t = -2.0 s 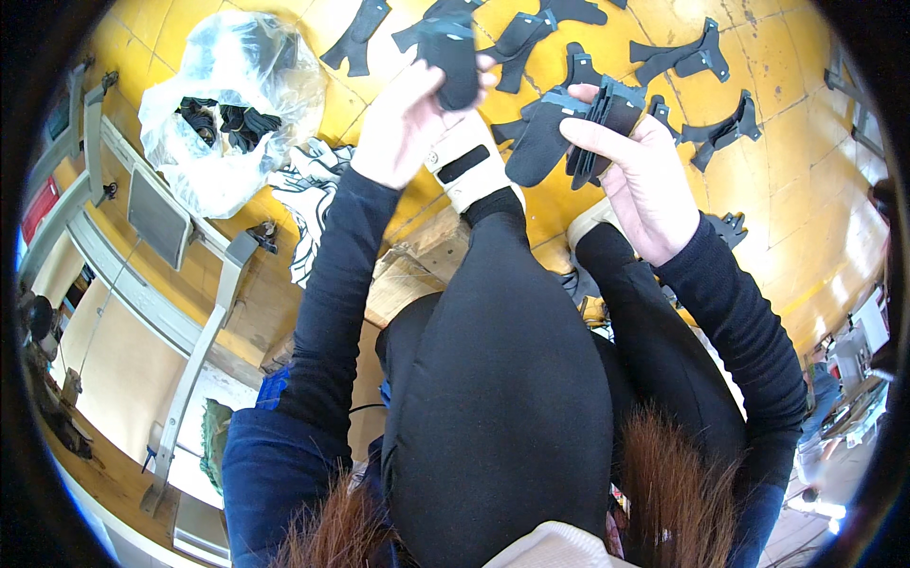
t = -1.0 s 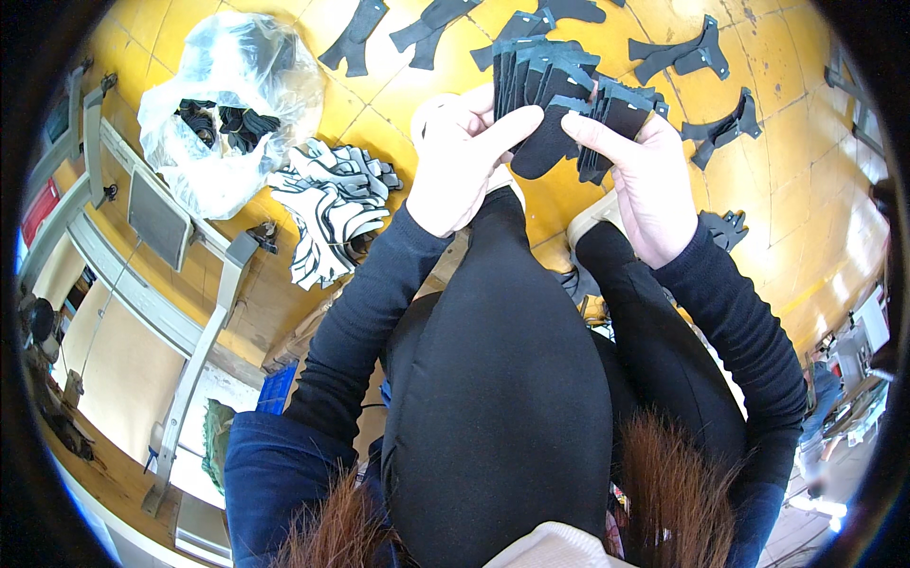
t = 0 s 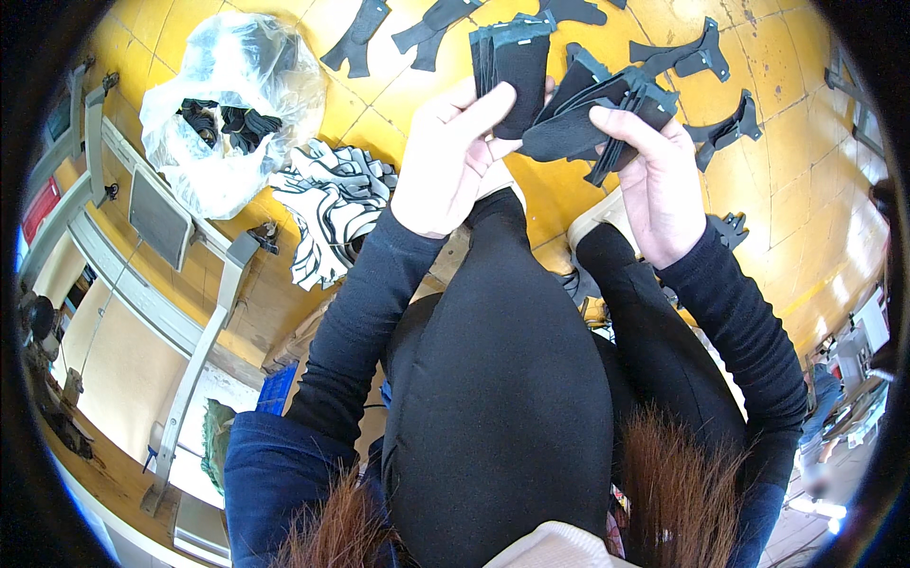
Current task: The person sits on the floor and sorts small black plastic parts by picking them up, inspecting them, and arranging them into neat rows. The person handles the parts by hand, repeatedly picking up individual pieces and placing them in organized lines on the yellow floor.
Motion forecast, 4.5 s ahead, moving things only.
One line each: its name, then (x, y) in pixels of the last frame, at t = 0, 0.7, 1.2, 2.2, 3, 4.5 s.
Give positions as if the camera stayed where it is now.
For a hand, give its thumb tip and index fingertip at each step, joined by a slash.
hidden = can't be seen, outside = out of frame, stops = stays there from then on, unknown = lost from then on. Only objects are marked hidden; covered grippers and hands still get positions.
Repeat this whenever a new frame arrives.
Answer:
stack of black fabric pieces: (512, 71) (512, 79) (511, 83) (373, 37) (305, 47) hidden
stack of black fabric pieces: (614, 116) (611, 116) (613, 118) (608, 116) (612, 117) (629, 190)
left hand: (504, 93)/(514, 81) (498, 102)/(494, 95) (503, 113)/(498, 80) (385, 51)/(371, 37) (326, 44)/(319, 41) (628, 216)/(633, 203)
right hand: (605, 117)/(597, 98) (603, 114)/(596, 96) (601, 117)/(594, 97) (608, 116)/(603, 105) (604, 117)/(604, 104) (624, 189)/(626, 179)

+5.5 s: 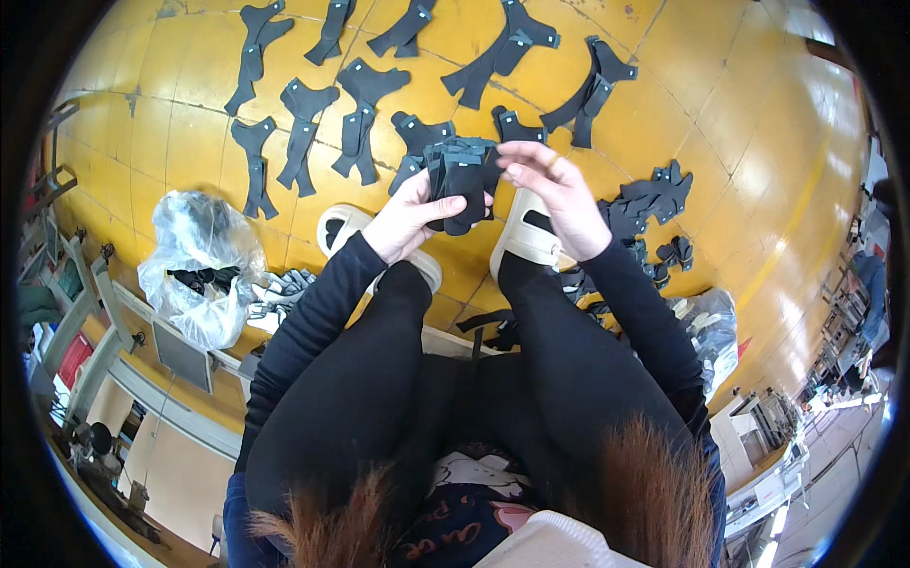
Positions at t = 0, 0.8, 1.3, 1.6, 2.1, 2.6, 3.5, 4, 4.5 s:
stack of black fabric pieces: (461, 179) (456, 226) (460, 172) (460, 175) (442, 177) (435, 173) (412, 166) stops
small bunch of black fabric pieces: hidden hidden hidden hidden (491, 176) (497, 176) (519, 164) (544, 154) (529, 172)
left hand: (466, 201)/(474, 170) (462, 238)/(469, 220) (455, 187)/(463, 157) (461, 194)/(461, 161) (459, 190)/(457, 163) (456, 192)/(452, 171) (429, 173)/(418, 155) (420, 168)/(411, 151) (421, 171)/(410, 152)
right hand: (513, 169)/(502, 150) (474, 235)/(481, 219) (507, 172)/(512, 167) (502, 179)/(504, 168) (498, 183)/(498, 175) (506, 184)/(506, 174) (534, 170)/(530, 162) (552, 157)/(550, 152) (540, 178)/(540, 173)

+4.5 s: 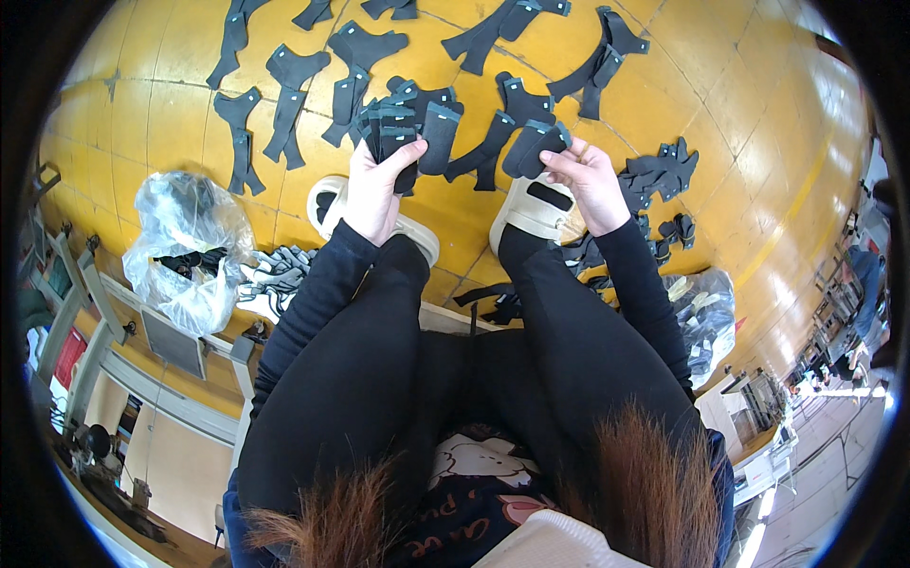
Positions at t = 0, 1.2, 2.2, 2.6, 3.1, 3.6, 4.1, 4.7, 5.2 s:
stack of black fabric pieces: (405, 139) (444, 149) (446, 150) (448, 160) (440, 157) (439, 152) (445, 156) (444, 152) (430, 155)
small bunch of black fabric pieces: (536, 148) (516, 148) (508, 172) (520, 167) (523, 161) (574, 152) (519, 175) (519, 166) (507, 168)
left hand: (419, 145)/(407, 124) (444, 152)/(460, 136) (449, 157)/(460, 139) (455, 169)/(458, 148) (447, 163)/(446, 138) (440, 157)/(438, 134) (458, 168)/(456, 141) (441, 155)/(457, 138) (458, 173)/(455, 153)
right hand: (548, 155)/(547, 150) (513, 156)/(502, 146) (486, 179)/(507, 166) (494, 168)/(499, 150) (507, 157)/(505, 140) (565, 126)/(557, 121) (490, 160)/(489, 149) (499, 152)/(491, 147) (497, 152)/(491, 147)

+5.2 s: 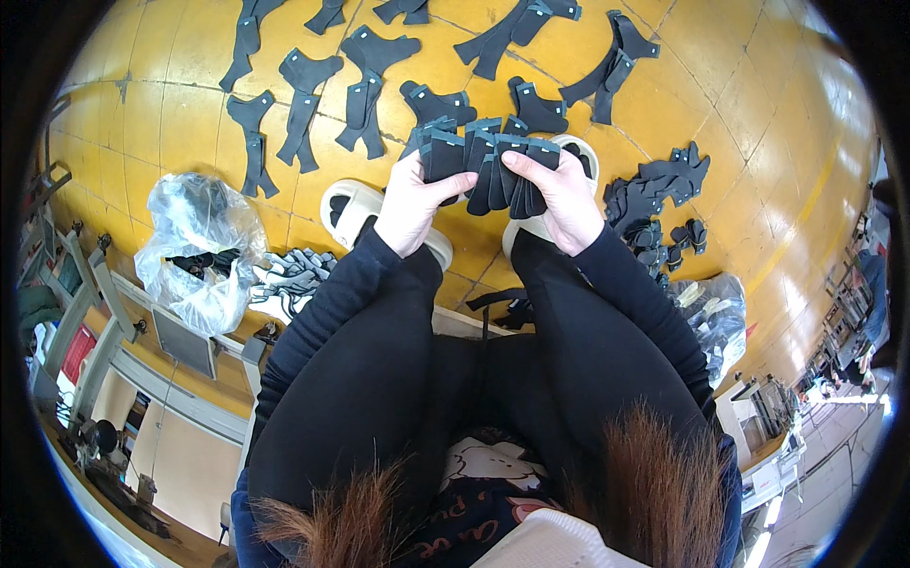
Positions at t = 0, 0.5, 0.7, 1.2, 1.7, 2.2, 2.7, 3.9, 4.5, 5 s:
stack of black fabric pieces: (444, 160) (446, 154) (447, 154) (456, 165) (466, 166) (465, 165) (444, 154) (478, 180) stops
small bunch of black fabric pieces: (520, 173) (527, 167) (550, 165) (603, 149) (538, 179) (532, 184) (563, 175) (543, 178) (547, 186) (529, 190)
left hand: (471, 178)/(468, 158) (458, 155)/(458, 151) (454, 160)/(458, 149) (453, 158)/(472, 149) (467, 166)/(485, 157) (486, 193)/(483, 171) (471, 180)/(464, 160) (478, 181)/(494, 172) (451, 156)/(492, 162) (462, 164)/(487, 164)
right hand: (511, 158)/(504, 152) (528, 148)/(520, 143) (547, 143)/(539, 139) (607, 120)/(598, 118) (518, 160)/(510, 149) (515, 166)/(508, 155) (545, 153)/(540, 141) (512, 172)/(509, 155) (531, 177)/(524, 164) (503, 185)/(499, 165)

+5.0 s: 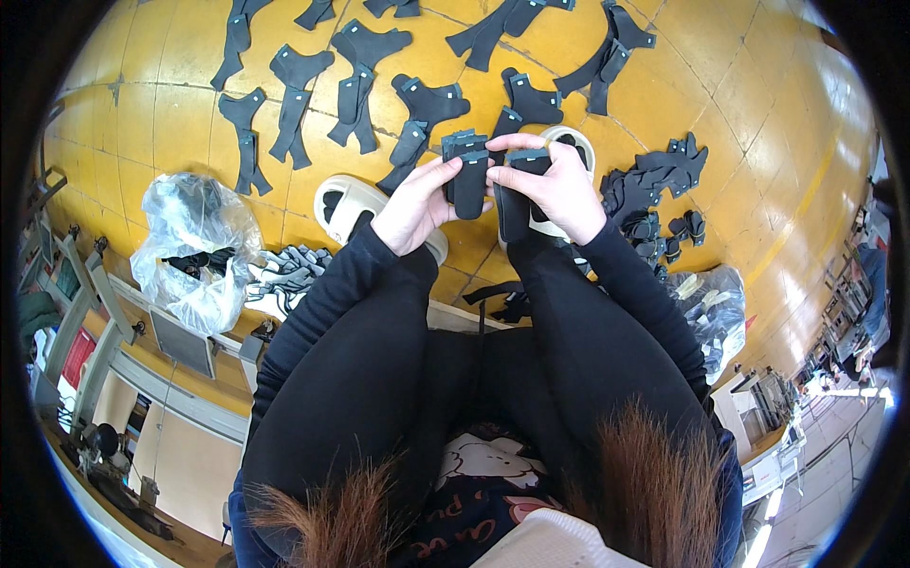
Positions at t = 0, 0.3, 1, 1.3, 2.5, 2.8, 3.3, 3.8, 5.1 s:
stack of black fabric pieces: (466, 172) (466, 174) (436, 164) (427, 159) (442, 155) (475, 177) (467, 179) (457, 141) (433, 127)
small bunch of black fabric pieces: (523, 182) (521, 185) (536, 137) (537, 136) (501, 157) hidden hidden hidden (492, 136)
left hand: (455, 157)/(480, 157) (468, 168)/(486, 167) (431, 155)/(453, 156) (421, 151)/(445, 150) (442, 157)/(456, 147) (465, 170)/(481, 162) (481, 209)/(485, 186) (457, 152)/(470, 114) (442, 141)/(446, 112)
right hand: (496, 177)/(492, 157) (499, 183)/(502, 176) (530, 123)/(533, 124) (531, 122)/(534, 120) (501, 147)/(491, 118) (478, 183)/(465, 150) (473, 190)/(467, 141) (482, 153)/(486, 109) (505, 132)/(508, 112)

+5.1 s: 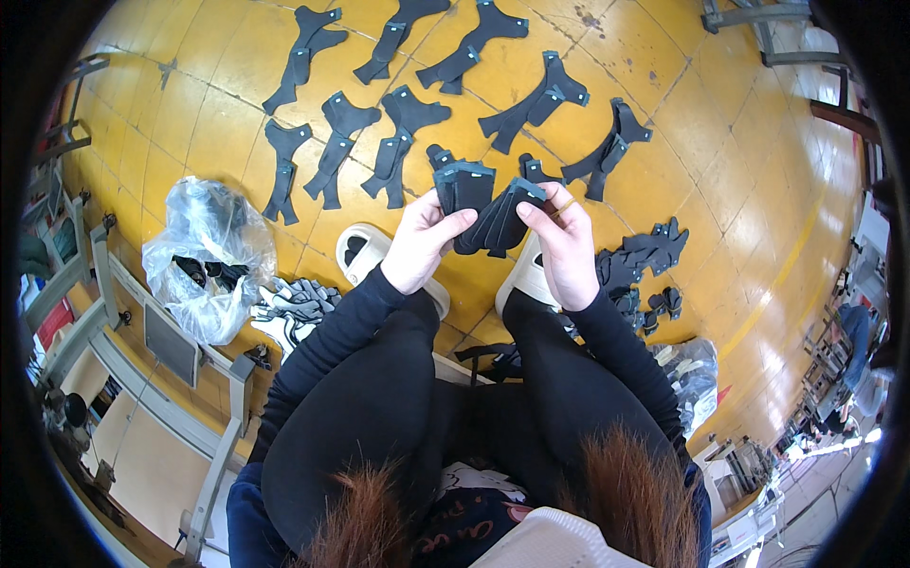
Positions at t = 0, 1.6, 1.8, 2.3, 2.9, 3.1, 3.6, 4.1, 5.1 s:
stack of black fabric pieces: (466, 199) (480, 216) (476, 205) (460, 187) (433, 144) (425, 70) (434, 54) (409, 45) (486, 215)
small bunch of black fabric pieces: (512, 213) (528, 224) (531, 219) (529, 214) (550, 220) (551, 222) (567, 226) (562, 224) (529, 231)
left hand: (472, 212)/(478, 187) (468, 220)/(489, 211) (467, 214)/(484, 201) (459, 203)/(463, 184) (443, 161)/(442, 140) (429, 78)/(424, 72) (440, 66)/(431, 58) (424, 47)/(428, 50) (487, 215)/(500, 207)
right hand: (523, 211)/(526, 195) (514, 215)/(522, 195) (520, 213)/(532, 200) (525, 211)/(539, 209) (553, 199)/(547, 196) (552, 200)/(545, 199) (569, 210)/(564, 202) (566, 210)/(562, 200) (531, 220)/(521, 211)

